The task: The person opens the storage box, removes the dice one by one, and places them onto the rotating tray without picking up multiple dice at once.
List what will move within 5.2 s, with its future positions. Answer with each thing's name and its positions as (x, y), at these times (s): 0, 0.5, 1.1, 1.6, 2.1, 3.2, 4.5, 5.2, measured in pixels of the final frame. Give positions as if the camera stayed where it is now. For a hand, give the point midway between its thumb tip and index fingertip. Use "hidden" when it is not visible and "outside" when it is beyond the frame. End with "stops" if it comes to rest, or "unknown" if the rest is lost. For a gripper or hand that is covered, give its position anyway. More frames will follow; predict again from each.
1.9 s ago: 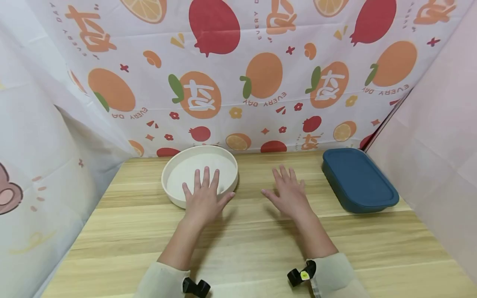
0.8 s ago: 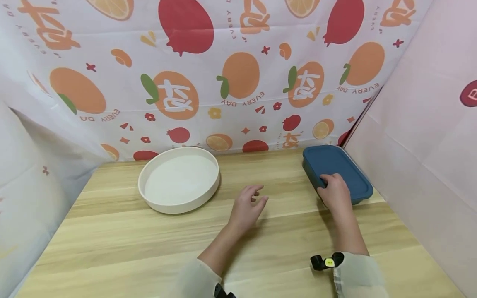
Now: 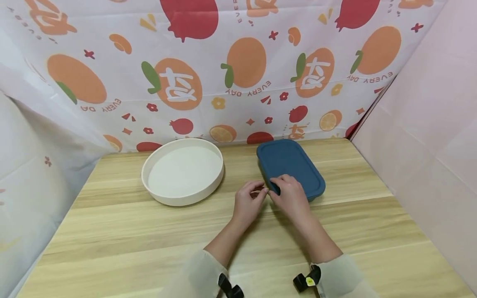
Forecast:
blue box lid: (291, 168) (286, 166) (285, 164) (286, 163) (315, 147) (332, 165) stops
left hand: (254, 186) (253, 185) (252, 185) (252, 184) (264, 194) (263, 194) (263, 194) (255, 190)
right hand: (258, 187) (255, 191) (255, 190) (257, 187) (320, 153) (353, 179) (302, 170) (297, 173)

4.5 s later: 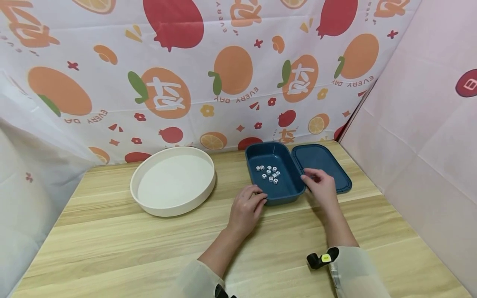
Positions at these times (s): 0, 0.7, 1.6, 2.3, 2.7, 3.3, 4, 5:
small white die: (258, 168) (258, 168) (258, 168) (258, 168) (258, 168) (257, 171) (255, 162) (187, 178)
left hand: (254, 199) (247, 195) (139, 208) stops
right hand: (292, 173) (288, 177) (287, 177) (259, 173) (245, 168) (243, 173) (241, 165) (172, 182)

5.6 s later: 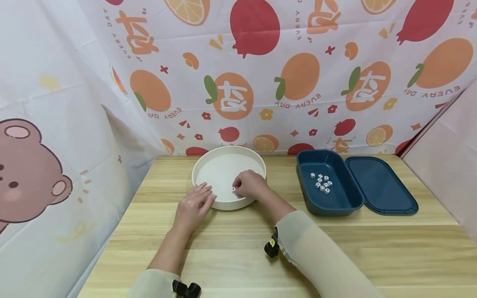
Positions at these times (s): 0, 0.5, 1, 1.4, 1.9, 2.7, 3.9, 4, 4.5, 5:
small white die: (312, 175) (312, 175) (312, 175) (312, 175) (313, 173) (312, 172) (297, 154) (292, 156) (266, 159) (243, 177)
right hand: (221, 191) (222, 191) (252, 171) (300, 165) (300, 172) (299, 172) (281, 155) (276, 156) (252, 162) (230, 178)

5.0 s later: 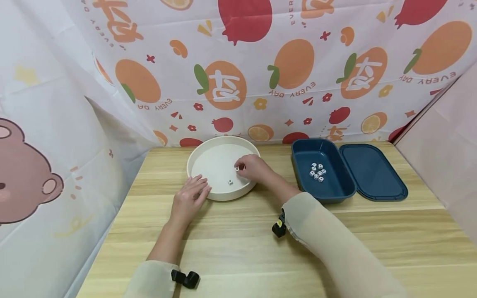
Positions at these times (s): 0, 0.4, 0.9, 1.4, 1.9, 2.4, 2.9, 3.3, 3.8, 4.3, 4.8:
right hand: (225, 170) (224, 177) (224, 177) (237, 167) (292, 164) (300, 177) (300, 177) (299, 178) (298, 178) (297, 179) (293, 170)

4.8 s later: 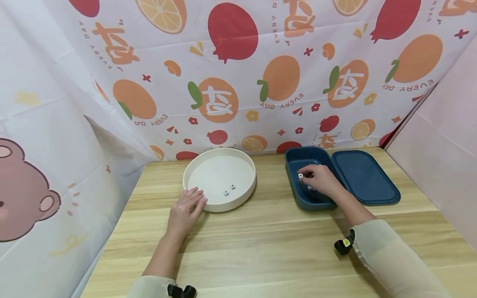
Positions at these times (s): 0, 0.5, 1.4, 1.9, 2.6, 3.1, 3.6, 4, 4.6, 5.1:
small white die: (300, 175) (269, 173) (225, 182) (226, 185) stops
right hand: (287, 177) (255, 174) (210, 185) (213, 188) (213, 186) (232, 174) (285, 176) (296, 178) stops

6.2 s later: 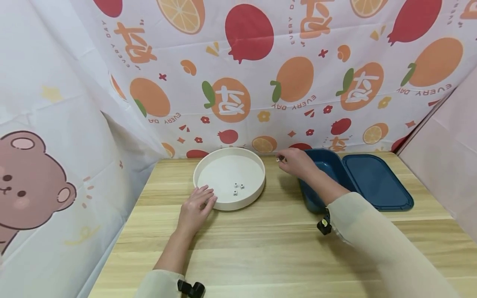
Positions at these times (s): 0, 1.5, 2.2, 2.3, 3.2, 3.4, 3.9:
small white die: (278, 160) (242, 182) stops
right hand: (265, 161) (230, 183) (263, 163) (276, 163) (311, 187) (312, 189) (311, 191)

